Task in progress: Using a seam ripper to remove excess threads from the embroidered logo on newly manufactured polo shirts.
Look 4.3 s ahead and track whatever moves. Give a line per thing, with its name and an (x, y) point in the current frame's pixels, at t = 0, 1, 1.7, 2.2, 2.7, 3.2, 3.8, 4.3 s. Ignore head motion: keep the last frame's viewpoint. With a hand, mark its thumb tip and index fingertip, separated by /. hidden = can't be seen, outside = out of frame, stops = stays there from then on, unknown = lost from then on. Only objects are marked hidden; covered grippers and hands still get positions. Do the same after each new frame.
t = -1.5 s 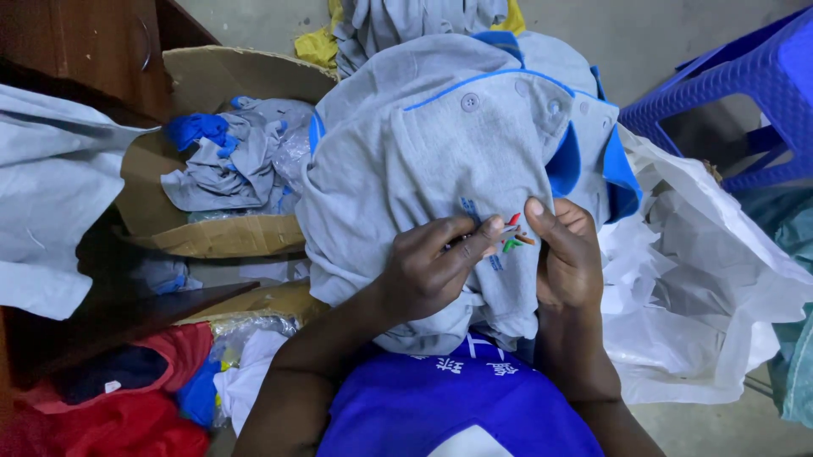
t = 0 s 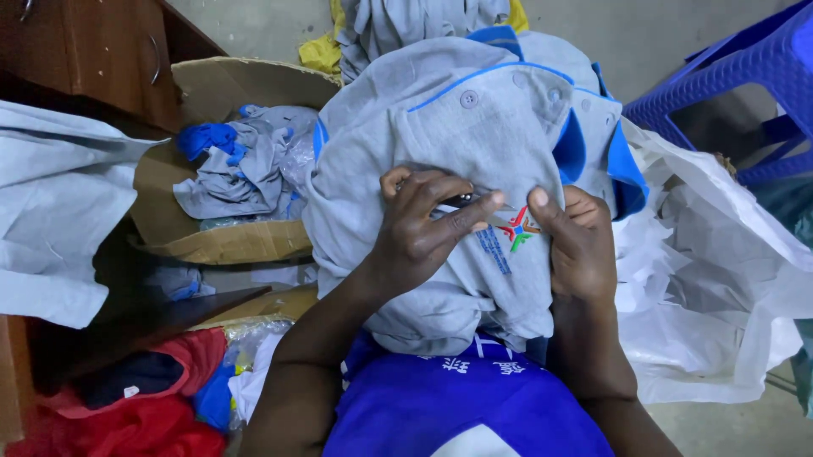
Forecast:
small metal thread snips: (480, 208) (477, 214) (481, 216) (501, 248) (499, 246) (499, 246) (505, 245) (507, 237)
left hand: (484, 225)/(501, 200) (486, 230)/(502, 211) (490, 221)/(503, 206) (501, 262)/(497, 227) (505, 261)/(503, 222) (501, 262)/(504, 228) (498, 255)/(510, 231) (499, 250)/(507, 227)

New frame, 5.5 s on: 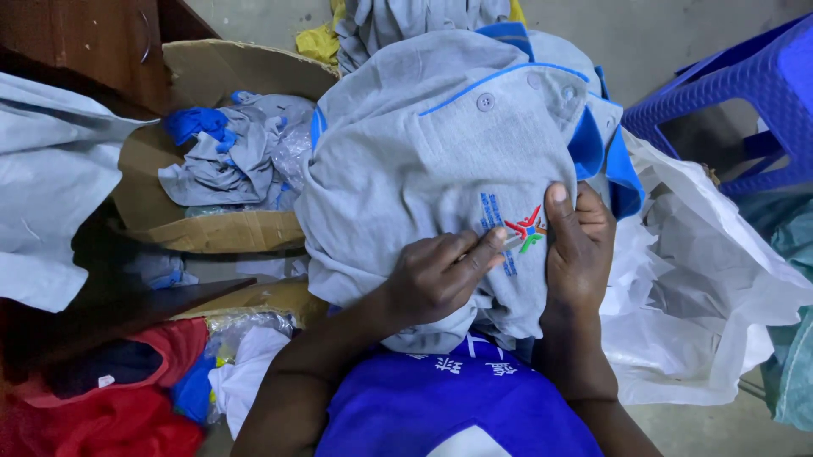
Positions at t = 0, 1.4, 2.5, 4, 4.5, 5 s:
small metal thread snips: (506, 241) (501, 248) (482, 220) (478, 221) (481, 211) (498, 239)
left hand: (498, 252)/(510, 228) (499, 255)/(507, 226) (479, 229)/(481, 199) (474, 236)/(478, 207) (482, 221)/(484, 194) (493, 248)/(497, 225)
right hand: (560, 192)/(548, 206) (560, 188)/(546, 198) (543, 183)/(531, 197) (548, 190)/(535, 187) (555, 187)/(539, 182) (539, 213)/(543, 216)

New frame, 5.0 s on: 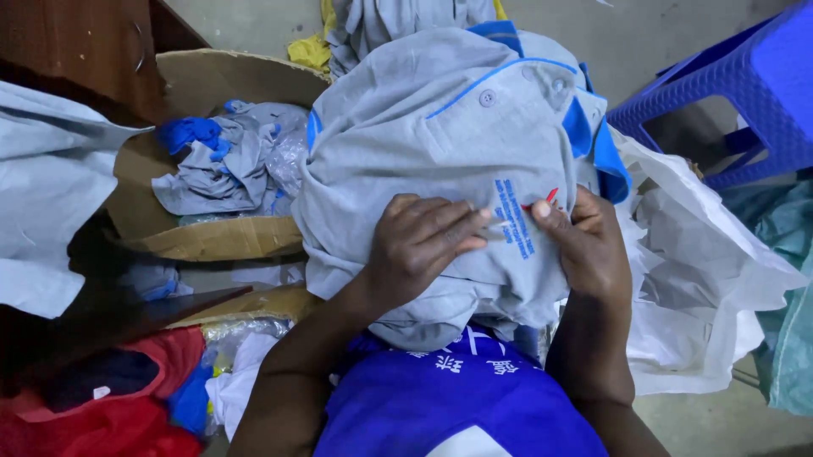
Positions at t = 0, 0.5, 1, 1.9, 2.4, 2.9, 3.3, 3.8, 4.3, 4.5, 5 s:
small metal thread snips: (490, 226) (474, 226) (472, 221) (481, 221) stops
right hand: (528, 202)/(533, 205) (536, 192)/(537, 203) (544, 186)/(538, 198) (531, 192)/(538, 203) (530, 196)/(537, 209) (523, 197)/(532, 208) (517, 204)/(528, 215) (516, 203)/(528, 217) (515, 201)/(527, 214) (514, 198)/(523, 212) (525, 197)/(530, 207)

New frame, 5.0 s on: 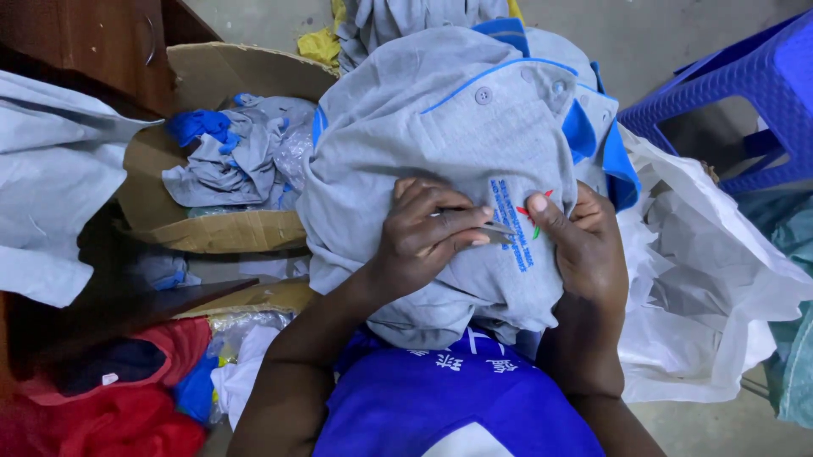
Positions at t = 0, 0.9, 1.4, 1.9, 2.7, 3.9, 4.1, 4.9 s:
small metal thread snips: (488, 228) (483, 229) (503, 240) (505, 244) (510, 245) hidden hidden hidden
grey polo shirt with blue trim: (445, 171) (452, 173) (456, 174) (451, 173) (454, 176) (462, 195) (446, 189) (403, 170)
left hand: (491, 237)/(492, 214) (498, 246)/(499, 211) (519, 266)/(528, 230) (518, 261)/(521, 235) (525, 254)/(526, 232) (443, 184)/(455, 135) (482, 315)/(524, 316) (287, 158)/(293, 159)
right hand: (534, 199)/(539, 209) (532, 241)/(538, 228) (537, 215)/(542, 225) (537, 220)/(544, 232) (538, 222)/(547, 231) (636, 185)/(553, 175) (604, 174)/(575, 161) (431, 162)/(423, 117)

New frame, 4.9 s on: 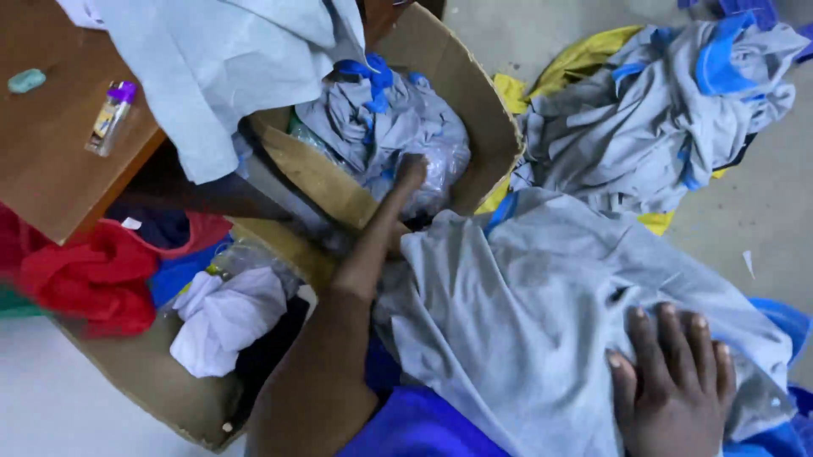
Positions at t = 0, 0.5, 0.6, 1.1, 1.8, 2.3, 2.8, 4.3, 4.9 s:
small metal thread snips: hidden hidden hidden hidden outside (625, 419) outside (625, 450) (637, 439)
grey polo shirt with blue trim: (572, 324) (578, 317) (584, 322) (647, 397) outside stops
grey polo shirt with blue collar: (375, 127) (405, 92) (442, 78) (636, 424) (628, 425) (668, 448) (682, 444) (666, 433) (657, 412)
left hand: (427, 160)/(429, 164) (417, 95)/(439, 80) (448, 113)/(468, 98) (562, 438)/(574, 453) outside (624, 432)/(655, 418) outside/(668, 444) (610, 456)/(649, 446) (620, 441)/(653, 437)
right hand: (613, 353)/(639, 312) (688, 377)/(672, 356) (709, 390)/(679, 359) outside (615, 405)/(609, 428) (688, 443)/(668, 440) (702, 454)/(683, 443) (686, 448)/(672, 437) (670, 441)/(658, 432)

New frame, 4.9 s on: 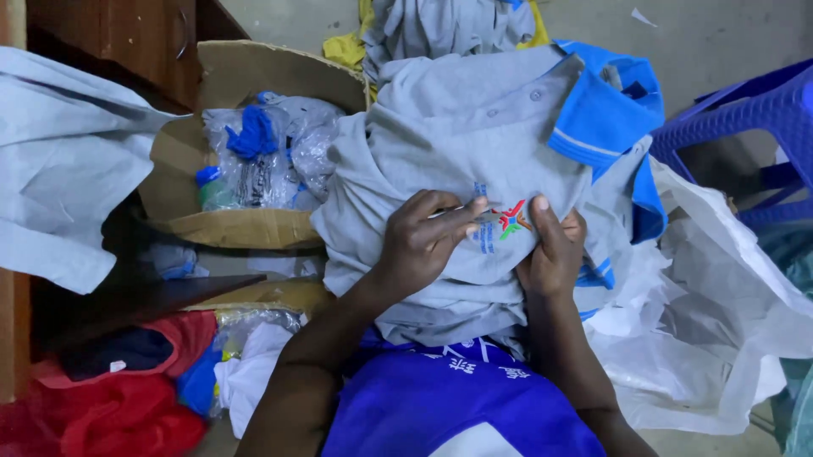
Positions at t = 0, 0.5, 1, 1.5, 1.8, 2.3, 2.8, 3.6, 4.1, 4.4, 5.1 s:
small metal thread snips: (480, 216) (484, 219) (486, 239) (487, 239) (488, 238) (494, 236) (492, 226) (492, 210) (498, 202) (488, 217) (451, 227)
left hand: (475, 227)/(484, 204) (475, 227)/(485, 206) (485, 249)/(492, 221) (484, 244)/(493, 214) (489, 249)/(497, 220) (486, 245)/(496, 223) (484, 236)/(493, 215) (485, 212)/(496, 199) (494, 208)/(501, 191) (495, 238)/(499, 193) (491, 288)/(517, 288)
right hand: (535, 201)/(527, 202) (535, 200)/(526, 202) (551, 214)/(542, 224) (548, 213)/(540, 222) (546, 214)/(539, 224) (544, 213)/(536, 223) (542, 210)/(535, 219) (545, 203)/(536, 214) (538, 208)/(533, 216) (554, 208)/(539, 218) (568, 203)/(544, 207)

